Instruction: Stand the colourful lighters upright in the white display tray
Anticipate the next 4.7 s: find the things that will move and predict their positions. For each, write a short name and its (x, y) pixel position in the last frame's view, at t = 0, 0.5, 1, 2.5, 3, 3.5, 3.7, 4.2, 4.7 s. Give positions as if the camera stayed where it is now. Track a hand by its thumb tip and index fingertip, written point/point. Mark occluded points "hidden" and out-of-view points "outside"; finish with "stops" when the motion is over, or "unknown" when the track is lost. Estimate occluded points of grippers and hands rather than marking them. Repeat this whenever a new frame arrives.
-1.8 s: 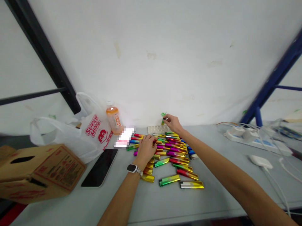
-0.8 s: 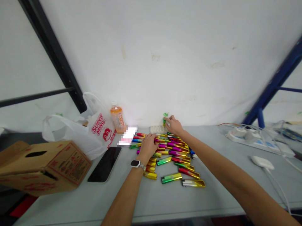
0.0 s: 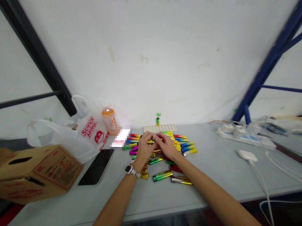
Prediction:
purple and gold lighter: hidden hidden hidden (159, 129) (153, 122) stops
silver and gold lighter: hidden hidden hidden hidden hidden hidden hidden (154, 132) (156, 126)
left hand: (158, 139)/(158, 139) (158, 145)/(158, 140) (160, 144)/(159, 143) (156, 144)/(155, 144) (156, 144)/(155, 145) (155, 144)/(154, 145) stops
right hand: (155, 136)/(154, 141) (157, 136)/(162, 143) (159, 135)/(162, 141) (158, 125)/(158, 122) (154, 121)/(152, 121) (154, 119)/(154, 120) (154, 121)/(154, 120) (154, 135)/(154, 133) (156, 130)/(156, 130)

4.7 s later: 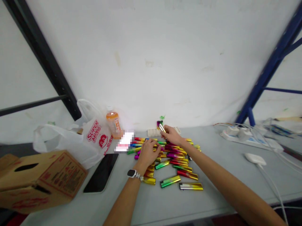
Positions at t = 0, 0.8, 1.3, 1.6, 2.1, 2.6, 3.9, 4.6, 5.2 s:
silver and gold lighter: (162, 129) (170, 138) (171, 137) (172, 138) (166, 136) (157, 126) stops
blue and gold lighter: hidden hidden hidden hidden hidden hidden hidden (159, 138) (176, 143)
left hand: (160, 146)/(160, 147) (163, 146)/(162, 148) (163, 146)/(162, 148) (163, 146)/(163, 147) (163, 147)/(162, 149) (162, 148)/(162, 150) (149, 146)/(153, 145) (153, 136)/(150, 137) (168, 144)/(167, 141)
right hand: (162, 133)/(162, 133) (170, 134)/(173, 143) (172, 134)/(173, 144) (170, 135)/(173, 145) (166, 135)/(163, 136) (156, 124)/(156, 122) (154, 135)/(153, 131) (160, 141)/(161, 143) (174, 133)/(171, 145)

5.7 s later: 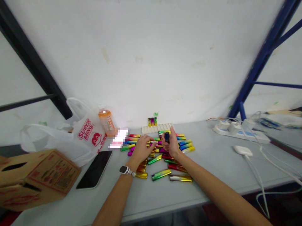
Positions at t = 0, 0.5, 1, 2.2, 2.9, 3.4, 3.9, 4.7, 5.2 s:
blue and gold lighter: (167, 137) (166, 138) (157, 130) (145, 124) stops
red and gold lighter: hidden hidden hidden hidden (163, 135) (157, 130) (162, 134) (159, 136) (152, 134)
right hand: (171, 127)/(164, 140) (167, 128)/(163, 139) (155, 131)/(155, 130) (145, 124)/(143, 120) (162, 139)/(162, 137) (160, 125)/(159, 124) (160, 131)/(161, 138) (159, 129)/(155, 134) (150, 130)/(151, 129)

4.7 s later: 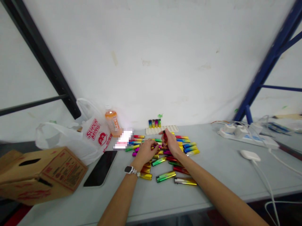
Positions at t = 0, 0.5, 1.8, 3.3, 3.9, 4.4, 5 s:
red and gold lighter: (165, 137) (158, 135) (147, 124) stops
green and gold lighter: hidden hidden hidden (170, 136) (168, 137) (156, 134) (149, 126)
right hand: (165, 130)/(160, 135) (155, 131)/(156, 130) (154, 128)/(150, 124) (169, 129)/(166, 140) (168, 132)/(166, 138) (154, 129)/(155, 129) (150, 123)/(148, 123)

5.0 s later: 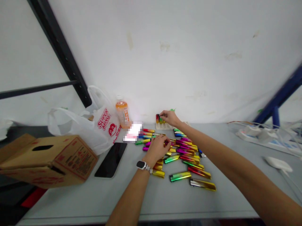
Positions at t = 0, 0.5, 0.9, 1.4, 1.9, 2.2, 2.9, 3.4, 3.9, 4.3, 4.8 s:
silver and gold lighter: hidden hidden (172, 139) (172, 129) (180, 132) (182, 134) (181, 130) (169, 125) (165, 120) stops
left hand: (170, 143)/(170, 144) (168, 142)/(170, 143) (157, 136)/(162, 135) (163, 133)/(164, 132) (167, 135)/(169, 136) (168, 136)/(169, 138) (167, 137)/(168, 138) (165, 139)/(166, 139) (164, 140)/(166, 140) (164, 140)/(166, 140) (155, 138)/(159, 134)
right hand: (162, 118)/(160, 117) (163, 121)/(160, 115) (170, 139)/(170, 137) (173, 124)/(173, 125) (181, 124)/(177, 135) (185, 125)/(184, 137) (180, 127)/(179, 130) (169, 121)/(169, 119) (166, 118)/(164, 117) (165, 117)/(164, 116) (163, 135)/(162, 130)

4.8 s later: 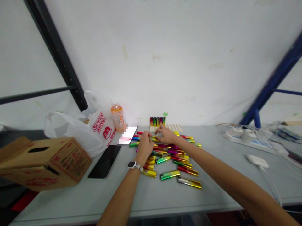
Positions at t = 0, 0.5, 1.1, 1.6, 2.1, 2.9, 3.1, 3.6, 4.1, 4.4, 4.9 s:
green and gold lighter: (155, 138) (153, 137) (169, 129) hidden hidden (163, 126) (161, 124) stops
silver and gold lighter: hidden hidden hidden hidden hidden (156, 134) (156, 134) (158, 134) (161, 135) (163, 136) (174, 129)
left hand: (148, 140)/(152, 136) (146, 137)/(149, 135) (154, 136)/(156, 136) (157, 138)/(160, 138) (157, 140)/(159, 139) (162, 142)/(160, 137) (161, 141)/(159, 136) (157, 142)/(160, 140) (156, 141)/(162, 136) (155, 140)/(160, 134) (158, 138)/(160, 135)
right hand: (156, 137)/(155, 133) (154, 142)/(156, 140) (167, 132)/(166, 131) unknown

